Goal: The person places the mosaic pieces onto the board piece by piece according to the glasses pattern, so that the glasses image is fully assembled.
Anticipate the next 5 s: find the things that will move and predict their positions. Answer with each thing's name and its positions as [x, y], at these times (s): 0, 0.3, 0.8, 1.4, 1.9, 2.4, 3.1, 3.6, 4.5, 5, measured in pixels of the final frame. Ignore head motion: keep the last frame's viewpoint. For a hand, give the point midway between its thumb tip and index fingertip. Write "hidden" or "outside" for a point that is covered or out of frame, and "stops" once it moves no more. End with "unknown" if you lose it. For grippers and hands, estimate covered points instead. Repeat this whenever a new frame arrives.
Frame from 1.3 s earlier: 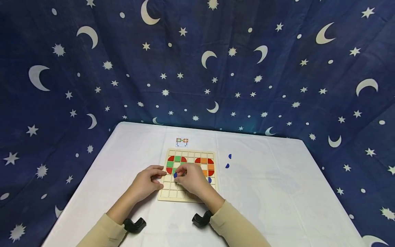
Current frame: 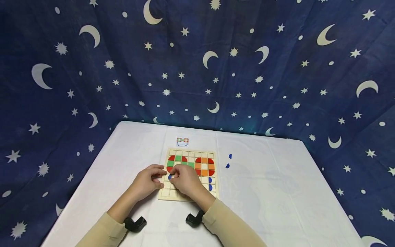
blue semicircle mosaic piece: [230, 156] [230, 156] [230, 156] [230, 156] [230, 156] [225, 160] [195, 176] [170, 185] stops
right hand: [171, 179] [181, 176] [209, 170] [235, 162] [232, 158] [227, 161] [195, 178] [172, 187] [168, 187] [175, 185]

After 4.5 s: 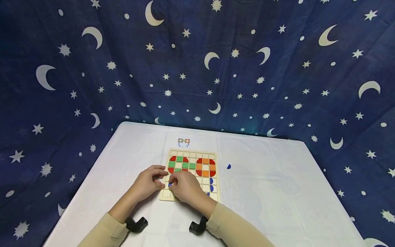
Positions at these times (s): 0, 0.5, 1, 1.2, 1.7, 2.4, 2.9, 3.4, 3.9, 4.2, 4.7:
blue semicircle mosaic piece: [229, 167] [229, 167] [229, 167] [229, 167] [229, 167] [227, 167] [223, 168] [202, 179] [177, 191] [174, 192] [173, 193]
right hand: [169, 187] [176, 185] [200, 177] [211, 174] [231, 167] [230, 170] [226, 171] [202, 182] [177, 195] stops

